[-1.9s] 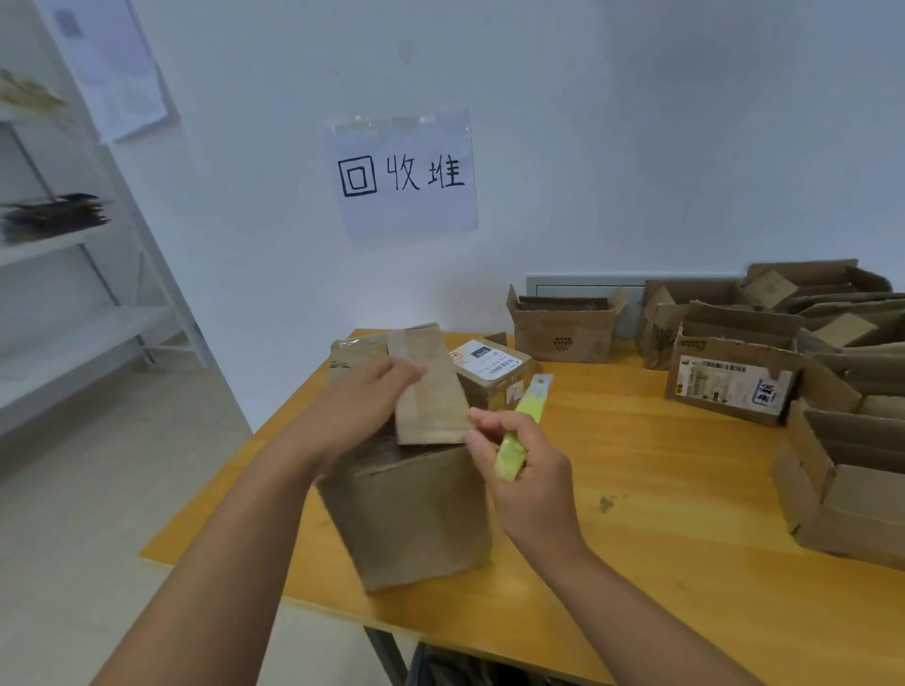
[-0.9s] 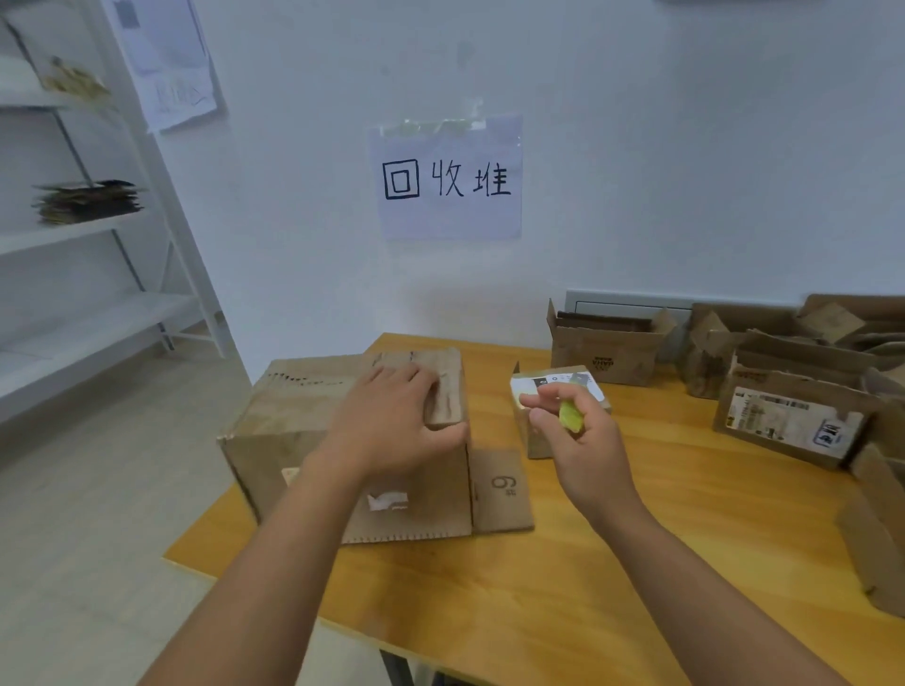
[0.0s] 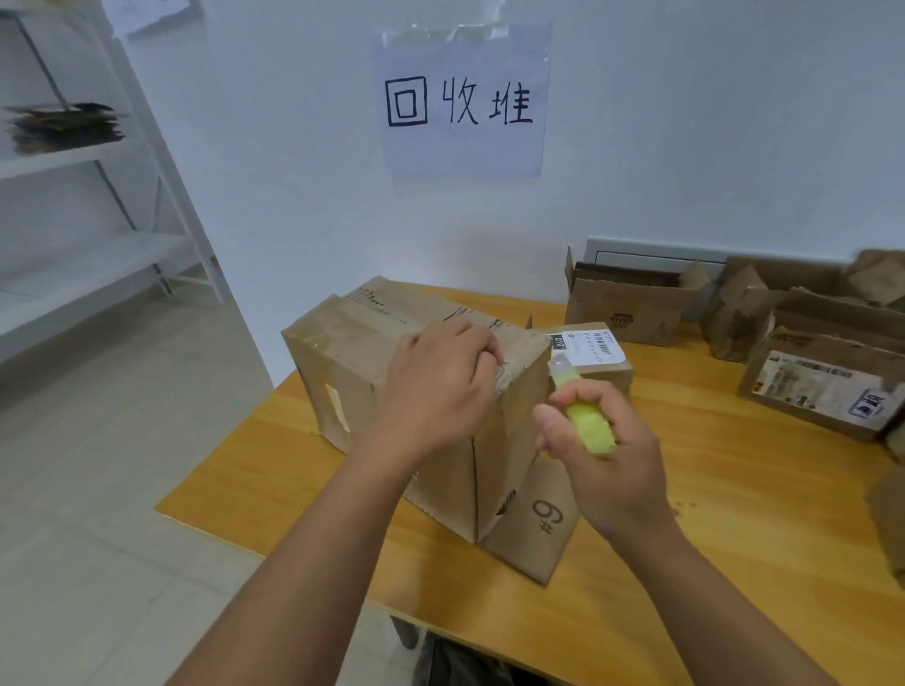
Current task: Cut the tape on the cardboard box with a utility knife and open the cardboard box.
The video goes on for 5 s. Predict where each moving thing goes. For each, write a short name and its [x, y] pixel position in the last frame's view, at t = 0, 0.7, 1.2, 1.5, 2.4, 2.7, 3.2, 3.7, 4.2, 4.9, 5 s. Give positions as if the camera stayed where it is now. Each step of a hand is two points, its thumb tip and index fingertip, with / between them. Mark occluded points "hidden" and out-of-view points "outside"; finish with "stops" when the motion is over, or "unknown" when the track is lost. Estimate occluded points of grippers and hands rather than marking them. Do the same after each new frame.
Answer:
large cardboard box marked 6#: [421, 410] [441, 403] [439, 399] [436, 402] [431, 403] [429, 403] [412, 414] [416, 406] [411, 409] stops
yellow-green utility knife: [583, 406] [581, 383] [569, 372] [574, 383] [609, 402] [587, 403] [588, 396] [576, 387] [581, 396] [599, 424] [604, 429]
left hand: [483, 351]/[500, 364] [477, 350]/[495, 358] [474, 349]/[493, 349] [475, 349]/[492, 349] [485, 342]/[492, 343] [521, 379]/[513, 345] [548, 435]/[514, 351] [557, 422]/[514, 344] [548, 420]/[512, 337] [528, 348]/[501, 359] [512, 346]/[500, 355]
right hand: [541, 418]/[545, 401] [580, 385]/[558, 355] [572, 375]/[547, 351] [590, 396]/[564, 362] [603, 407]/[606, 370] [573, 407]/[573, 374] [568, 399]/[578, 368] [561, 393]/[565, 359] [567, 402]/[568, 367] [593, 431]/[583, 399] [599, 437]/[589, 406]

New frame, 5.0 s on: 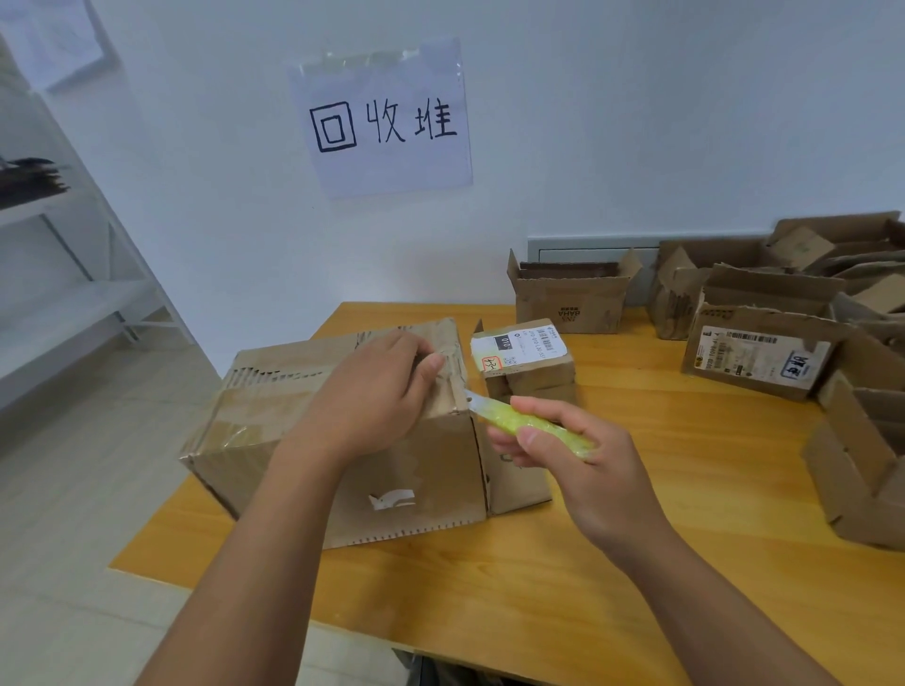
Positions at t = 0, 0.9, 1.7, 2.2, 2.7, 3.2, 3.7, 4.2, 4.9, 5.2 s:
large cardboard box marked 6#: [342, 431] [359, 449] [371, 464] [344, 480] [345, 461] [338, 441] [324, 433] [330, 429] stops
yellow-green utility knife: [529, 424] [469, 362] [446, 378] [439, 386] [449, 380] [451, 441] [429, 438] [417, 448] [447, 434] [442, 435]
left hand: [437, 355]/[432, 365] [431, 397]/[438, 392] [368, 418]/[373, 387] [246, 496]/[284, 454] [381, 418]/[386, 406] [393, 434]/[380, 361] [400, 443]/[378, 366] [408, 461]/[384, 384] [402, 456]/[388, 382] [401, 452]/[383, 383]
right hand: [526, 433]/[512, 404] [465, 370]/[463, 339] [444, 385]/[433, 349] [426, 387]/[426, 349] [447, 380]/[436, 350] [456, 454]/[433, 431] [438, 432]/[434, 418] [432, 441]/[428, 423] [460, 419]/[453, 410] [454, 426]/[450, 410]

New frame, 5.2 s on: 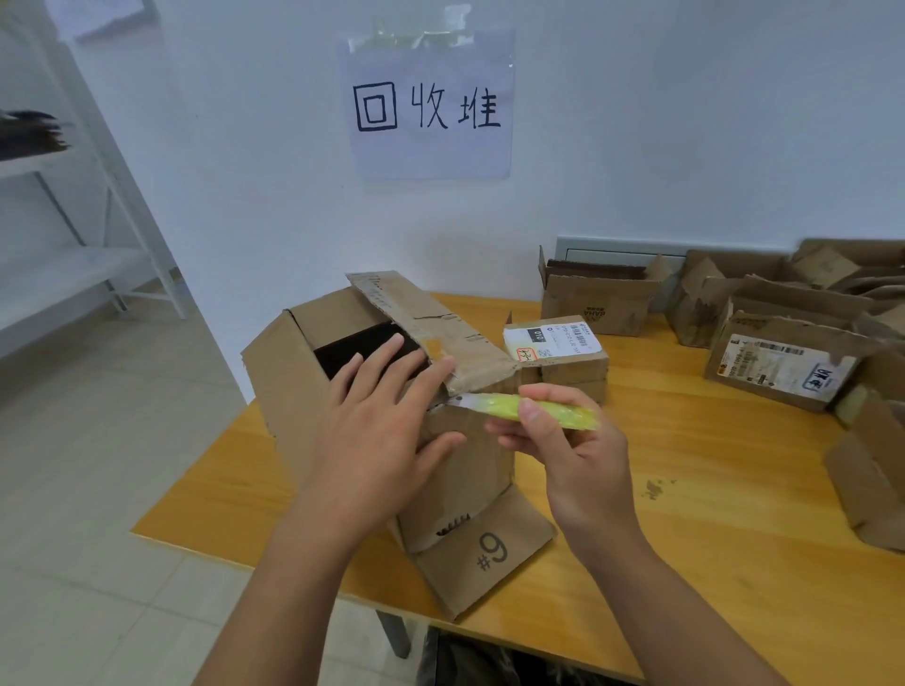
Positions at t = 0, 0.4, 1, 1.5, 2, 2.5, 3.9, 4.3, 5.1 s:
large cardboard box marked 6#: [393, 407] [396, 407] [398, 402] [391, 402] [408, 388] [398, 392] [364, 406] [378, 402] [342, 377]
yellow-green utility knife: [526, 410] [529, 412] [569, 390] [596, 418] [597, 493] stops
left hand: [461, 429]/[443, 361] [467, 433]/[441, 376] [469, 428]/[451, 325] [447, 413]/[463, 307] [487, 417]/[525, 329] [468, 390]/[449, 327] [406, 424]/[439, 409] [429, 456]/[413, 390] [276, 358]/[166, 250]
right hand: [529, 404]/[519, 390] [538, 406]/[524, 392] [567, 380]/[554, 374] [589, 426]/[586, 391] [631, 509]/[583, 463] [511, 364]/[497, 304] [509, 320]/[468, 356] [461, 423]/[425, 361] [450, 365]/[454, 341]

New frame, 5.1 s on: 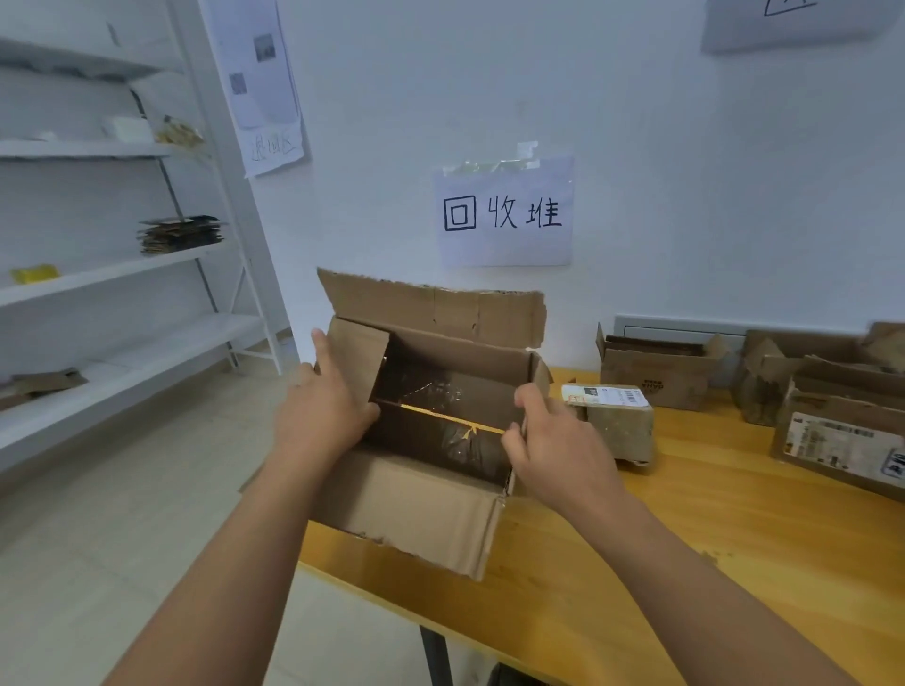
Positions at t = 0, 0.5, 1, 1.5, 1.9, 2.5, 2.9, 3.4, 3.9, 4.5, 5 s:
large cardboard box marked 6#: [427, 421] [438, 474] [459, 471] [456, 491] [443, 460] [391, 499] [402, 498] [443, 507] [449, 505] [444, 499] [467, 479]
left hand: [379, 404]/[319, 325] [344, 467]/[359, 397] [347, 551]/[366, 468] [401, 540]/[405, 537] [427, 500]/[408, 441] [413, 511]/[397, 479] [424, 510]/[409, 484] [445, 504]/[430, 475] [441, 502]/[424, 468] [465, 506]/[448, 477] [484, 498]/[468, 465]
right hand: [511, 417]/[514, 399] [510, 448]/[565, 389] [591, 425]/[583, 408] [562, 476]/[563, 461] [541, 411]/[548, 383] [480, 457]/[484, 441] [442, 500]/[456, 468] [464, 509]/[475, 476] [455, 478]/[467, 450] [481, 464]/[490, 442] [596, 438]/[602, 397]

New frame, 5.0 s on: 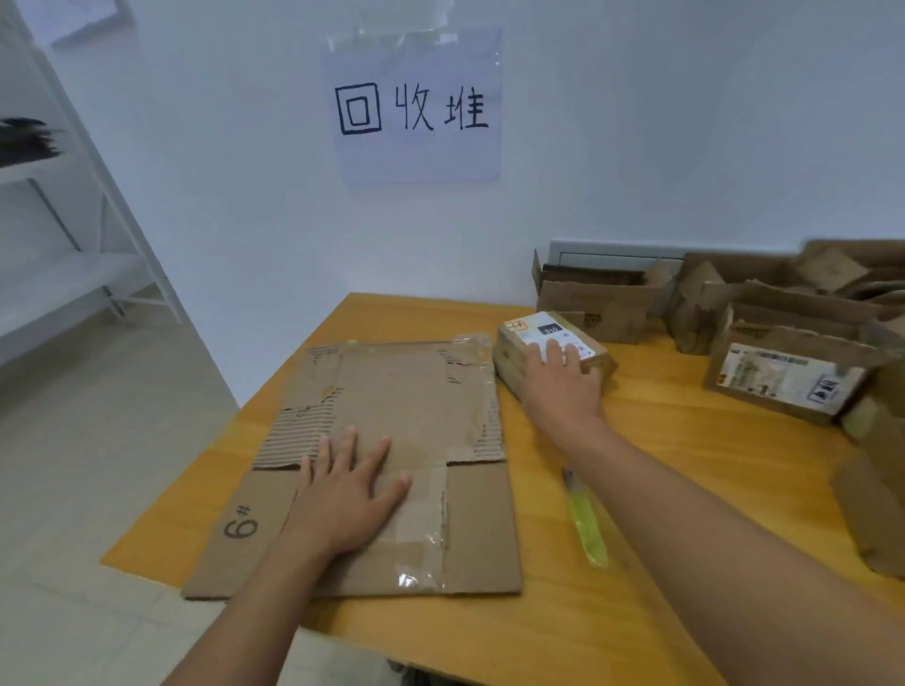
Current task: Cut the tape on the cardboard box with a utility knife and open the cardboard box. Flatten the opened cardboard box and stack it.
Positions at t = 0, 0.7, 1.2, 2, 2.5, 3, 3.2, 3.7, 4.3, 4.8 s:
large cardboard box marked 6#: [382, 453] [404, 433] [410, 434] [401, 357] stops
small cardboard box with white label: [552, 359] [643, 373] [643, 373] [643, 373] [643, 373] [643, 373] [643, 373] [643, 373] [633, 369] [637, 366]
left hand: [404, 473]/[385, 432] [420, 485]/[400, 442] [351, 465]/[293, 443] [334, 381]/[301, 359] [392, 376]/[381, 358] [402, 388]/[380, 364] [399, 376]/[381, 355] [499, 362]/[484, 321] [687, 405]/[672, 352] [644, 372]/[638, 336]
right hand: [530, 387]/[536, 340] [439, 484]/[442, 445] [464, 490]/[514, 435] [469, 390]/[489, 346] [425, 382]/[441, 357] [415, 388]/[433, 367] [414, 386]/[431, 352] [541, 363]/[551, 315] [722, 423]/[739, 375] [685, 414]/[731, 369]

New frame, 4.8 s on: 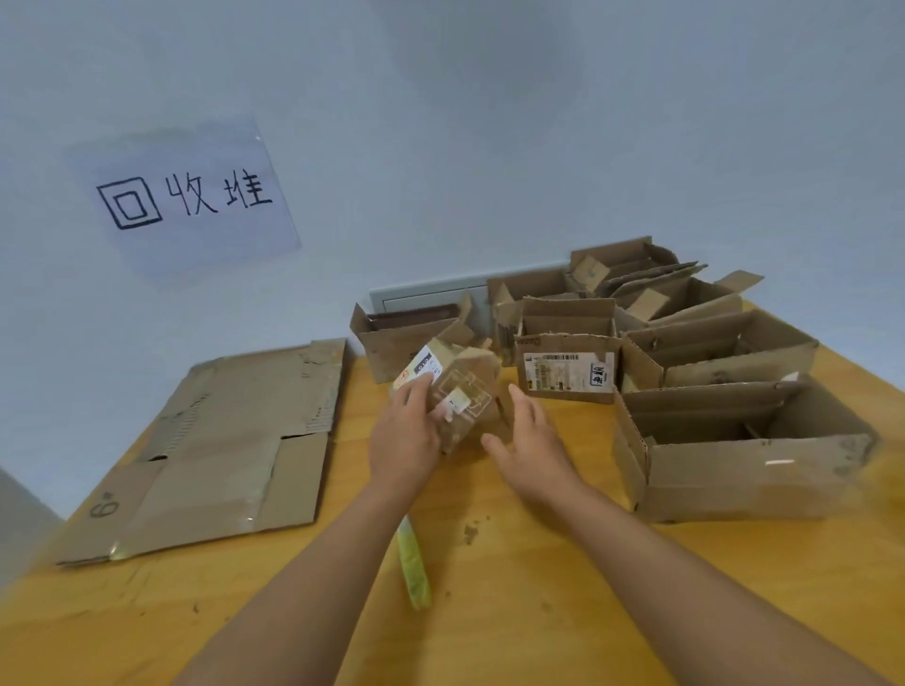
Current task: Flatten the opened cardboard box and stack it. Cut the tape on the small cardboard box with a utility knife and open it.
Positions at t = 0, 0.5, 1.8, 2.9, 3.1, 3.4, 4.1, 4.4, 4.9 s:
yellow-green utility knife: [410, 559] [410, 559] [422, 539] [455, 413] [425, 404] [435, 423] [443, 461] [423, 471] [413, 477]
small cardboard box with white label: [451, 395] [393, 401] [337, 462] [369, 458] [386, 472] [380, 453] [410, 480] [404, 482] [401, 488]
left hand: [440, 404]/[431, 371] [354, 422]/[344, 394] [343, 521]/[263, 451] [357, 507]/[315, 423] [359, 512]/[328, 420] [315, 464]/[310, 429] [394, 478]/[355, 415] [383, 483]/[344, 421] [379, 490]/[368, 444]
right hand: [480, 433]/[512, 380] [388, 430]/[442, 358] [407, 556]/[400, 539] [451, 443]/[444, 399] [403, 451]/[411, 388] [400, 466]/[421, 407] [404, 475]/[424, 456] [407, 473]/[408, 436] [397, 477]/[402, 448]

